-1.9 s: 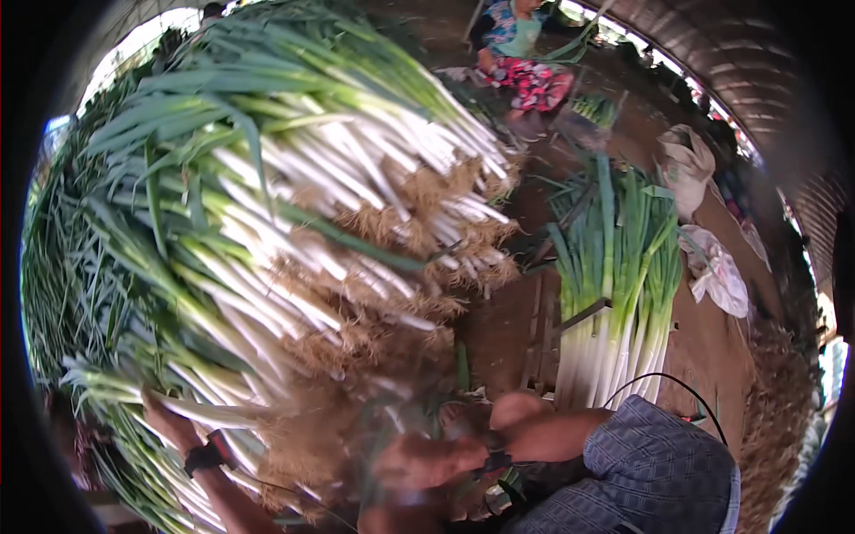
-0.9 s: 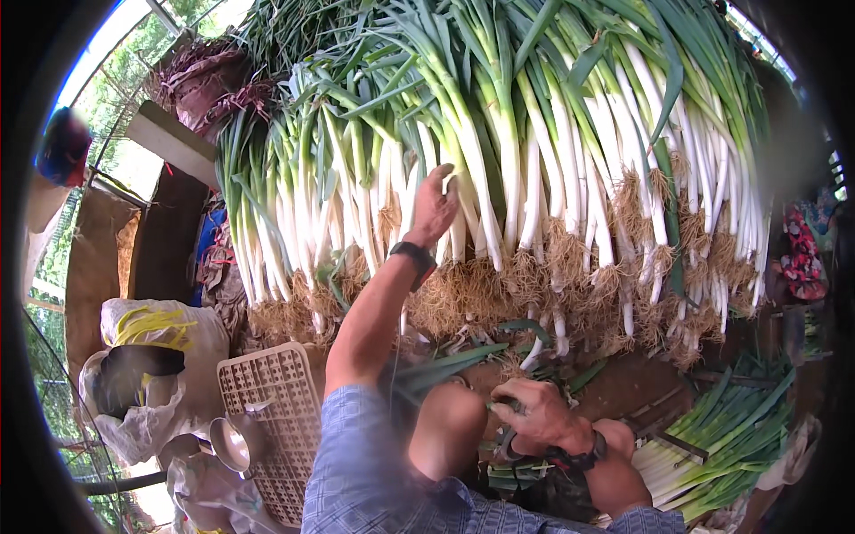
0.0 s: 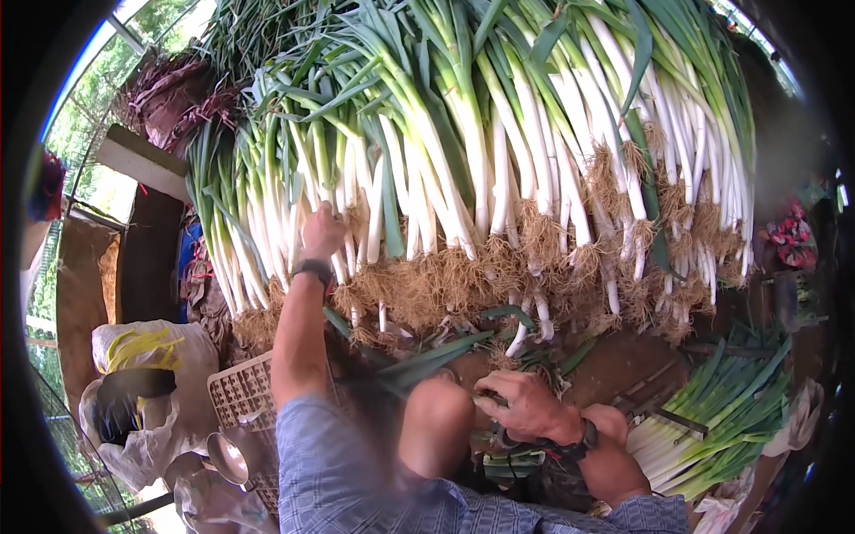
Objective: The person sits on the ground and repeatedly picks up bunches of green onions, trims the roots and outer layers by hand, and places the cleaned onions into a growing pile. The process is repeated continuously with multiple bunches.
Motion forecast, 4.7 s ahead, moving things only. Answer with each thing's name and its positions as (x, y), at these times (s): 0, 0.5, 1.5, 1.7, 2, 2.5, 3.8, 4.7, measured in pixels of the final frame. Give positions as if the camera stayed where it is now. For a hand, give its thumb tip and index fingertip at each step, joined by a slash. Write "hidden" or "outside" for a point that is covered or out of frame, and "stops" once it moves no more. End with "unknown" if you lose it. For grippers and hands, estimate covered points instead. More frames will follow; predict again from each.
bunch of thick green onions: (321, 167) (320, 169) (301, 166) (302, 155) (306, 140) (384, 425) (404, 481) (399, 483)
left hand: (337, 218)/(328, 213) (346, 211)/(329, 213) (357, 189)/(350, 197) (342, 193)/(338, 198) (316, 173)/(312, 185) (445, 358)/(453, 349) (451, 361)/(468, 355) (470, 382)/(493, 380)
right hand: (478, 405)/(478, 389) (470, 408)/(469, 392) (460, 415)/(460, 398) (464, 414)/(463, 396) (462, 407)/(460, 392) (486, 362)/(483, 359) (511, 477)/(501, 460) (507, 502)/(506, 493)

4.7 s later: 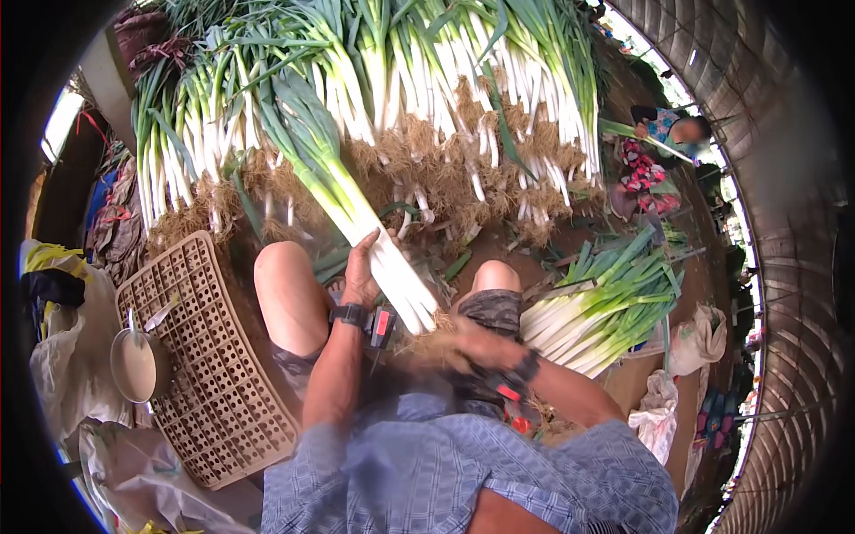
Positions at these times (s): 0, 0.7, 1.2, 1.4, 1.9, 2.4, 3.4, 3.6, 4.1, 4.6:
bunch of thick green onions: (354, 214) (365, 217) (376, 214) (391, 208) (398, 223) (398, 230) (404, 229) stops
long green onion leaf: hidden hidden hidden hidden hidden hidden hidden (412, 112) (414, 110) (441, 137)
left hand: (380, 232)/(398, 235) (400, 256)/(422, 255) (399, 244)/(420, 248) (422, 244)/(428, 246) (421, 259)/(424, 259) (421, 263)/(424, 265) (426, 263)/(429, 263) (441, 271)/(438, 268) (439, 272)/(438, 270) (431, 273)/(441, 271)
right hand: (437, 341)/(432, 343) (428, 330)/(422, 316) (439, 363)/(435, 356) (440, 330)/(440, 322) (459, 307)/(438, 321) (442, 317)/(434, 320) (443, 241)/(444, 247) (426, 175)/(435, 182) (424, 171)/(426, 178) (455, 194)/(460, 199)

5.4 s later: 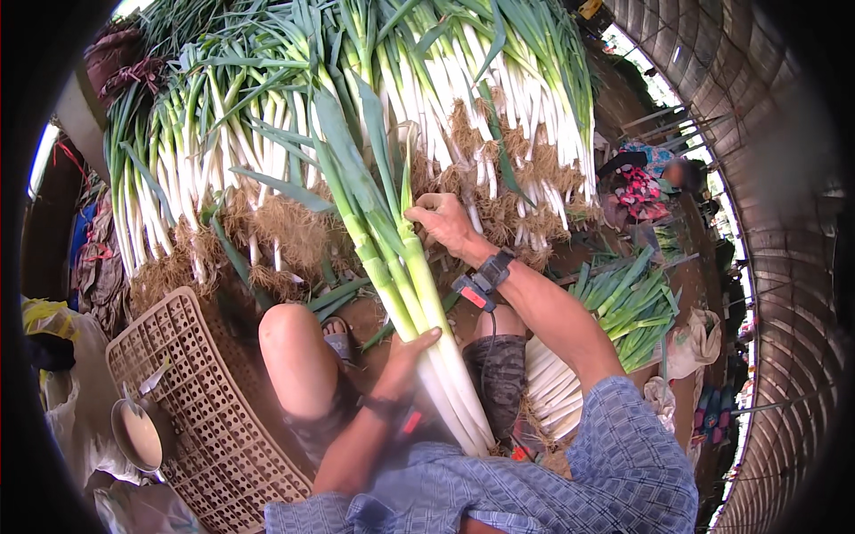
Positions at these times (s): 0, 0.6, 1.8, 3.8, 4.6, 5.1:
bunch of thick green onions: (401, 280) (403, 277) (374, 283) (457, 170) (526, 245) (503, 237)
yellowed leaf scrap: (406, 187) (420, 186) (501, 238) hidden hidden hidden
left hand: (440, 332)/(438, 320) (436, 332)/(443, 324) (385, 320)/(412, 317) (466, 182)/(465, 202) (505, 269)/(503, 268) (488, 264)/(482, 266)
right hand: (408, 211)/(410, 218) (415, 211)/(412, 215) (499, 249)/(492, 244) (431, 323)/(445, 300) (529, 267)/(524, 247) (503, 252)/(496, 249)

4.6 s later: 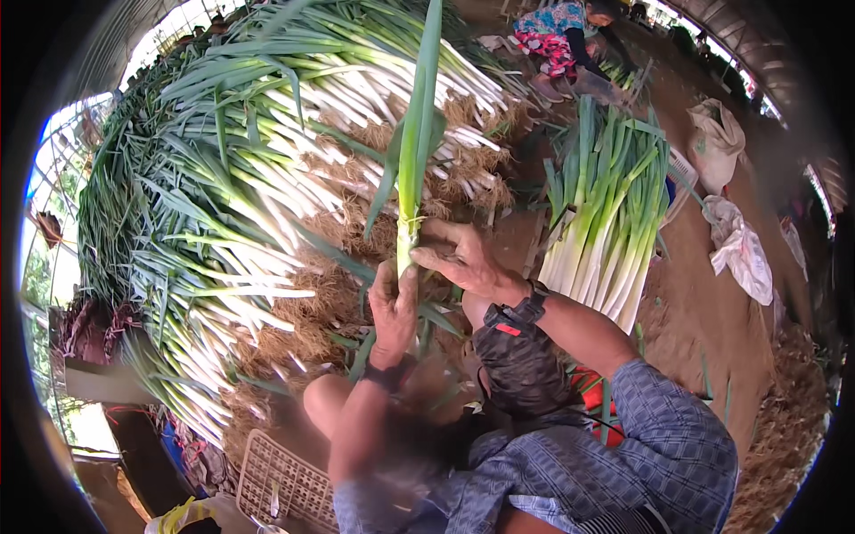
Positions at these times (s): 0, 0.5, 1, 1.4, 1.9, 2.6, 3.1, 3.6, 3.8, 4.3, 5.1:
bunch of thick green onions: (407, 234) (405, 233) (407, 240) (399, 243) (393, 243) (403, 255) (409, 251) (399, 245) (395, 250) (391, 252) (375, 246)
left hand: (410, 267)/(413, 264) (409, 265)/(409, 268) (403, 260)/(413, 270) (390, 255)/(412, 269) (396, 257)/(404, 266) (386, 254)/(403, 272) (391, 259)/(418, 274) (403, 266)/(406, 258) (404, 273)/(402, 263) (400, 276)/(399, 263) (374, 252)/(385, 254)
right hand: (415, 255)/(406, 238) (411, 247)/(409, 246) (418, 245)/(419, 245) (409, 243)/(409, 234) (406, 251)/(405, 233) (414, 254)/(402, 236) (416, 251)/(402, 243) (410, 253)/(412, 248) (405, 256)/(410, 251) (392, 274)/(389, 265) (398, 296)/(399, 285)

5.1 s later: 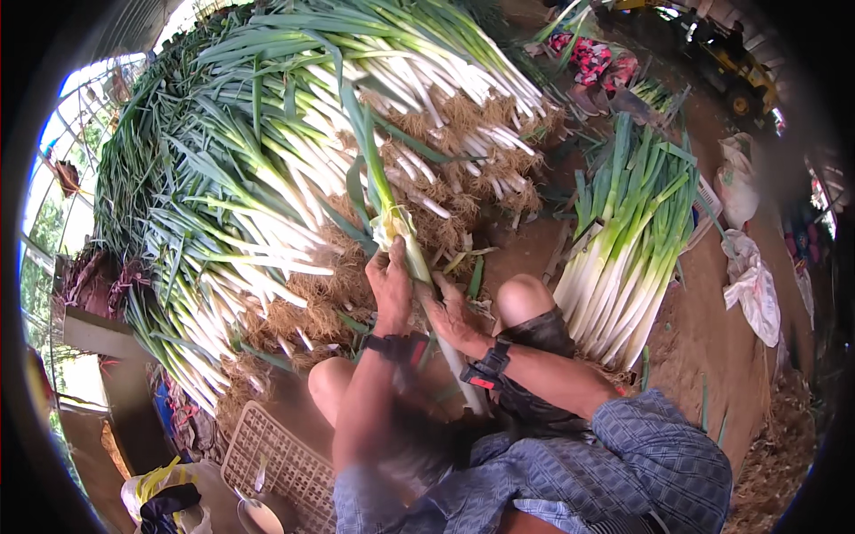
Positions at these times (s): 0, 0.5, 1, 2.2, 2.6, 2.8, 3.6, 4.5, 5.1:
bunch of thick green onions: (398, 234) (466, 238) (533, 198) (591, 179) (591, 164) (619, 112) hidden hidden hidden
left hand: (397, 240)/(407, 243) (456, 234)/(464, 243) (517, 283)/(508, 286) (509, 306)/(510, 304) (507, 313)/(511, 308) (513, 316)/(514, 307) (518, 323)/(521, 305) (293, 274)/(305, 266) (264, 280)/(259, 294)
right hand: (416, 287)/(417, 276) (478, 259)/(464, 271) (539, 179)/(527, 192) (571, 213)/(570, 220) (576, 184)/(575, 189) (587, 127)/(599, 132) (555, 177)/(565, 169) (468, 293)/(466, 272) (476, 311)/(475, 297)

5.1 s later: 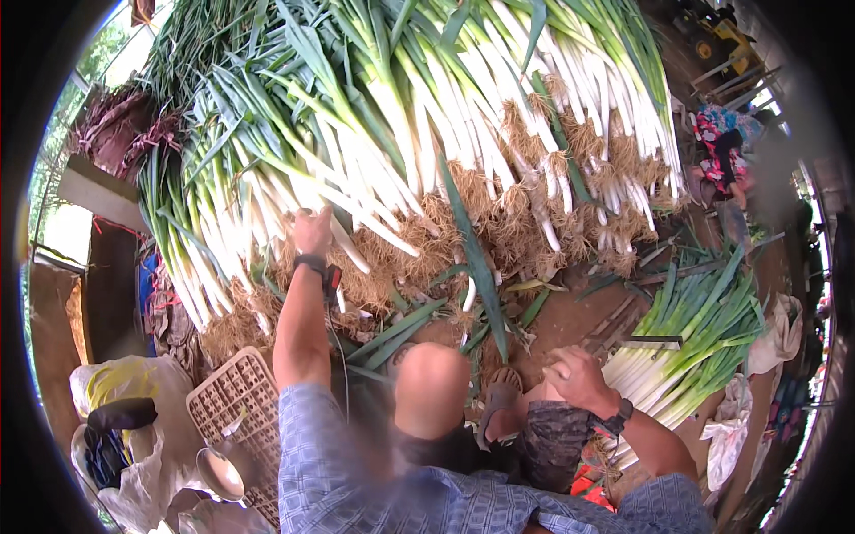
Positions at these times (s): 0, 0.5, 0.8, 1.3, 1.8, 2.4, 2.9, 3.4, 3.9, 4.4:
single green onion: (287, 200) (266, 221) (320, 259) (381, 315) (533, 109) (571, 128) (557, 126) (531, 122) (507, 125) (498, 114)
single green onion: hidden hidden hidden hidden (433, 130) (446, 113) (472, 123) (492, 137) (458, 144) (441, 139)
green onion with roots: hidden hidden hidden hidden hidden hidden hidden (233, 211) (232, 208) (264, 212)
left hand: (338, 200)/(323, 210) (277, 237)/(270, 236) (346, 290)/(357, 296) (372, 298)/(390, 289) (463, 209)/(463, 208) (474, 145)/(447, 136) (496, 221)/(495, 215) (524, 355)/(523, 356) (270, 234)/(261, 234) (296, 221)/(300, 228)
right hand: (550, 371)/(556, 356) (550, 351)/(549, 344) (521, 327)/(516, 322) (451, 423)/(448, 396) (513, 277)/(509, 272) (543, 248)/(539, 246) (531, 231)/(522, 227) (519, 225)/(508, 232) (502, 245)/(484, 241) (482, 254)/(472, 251)

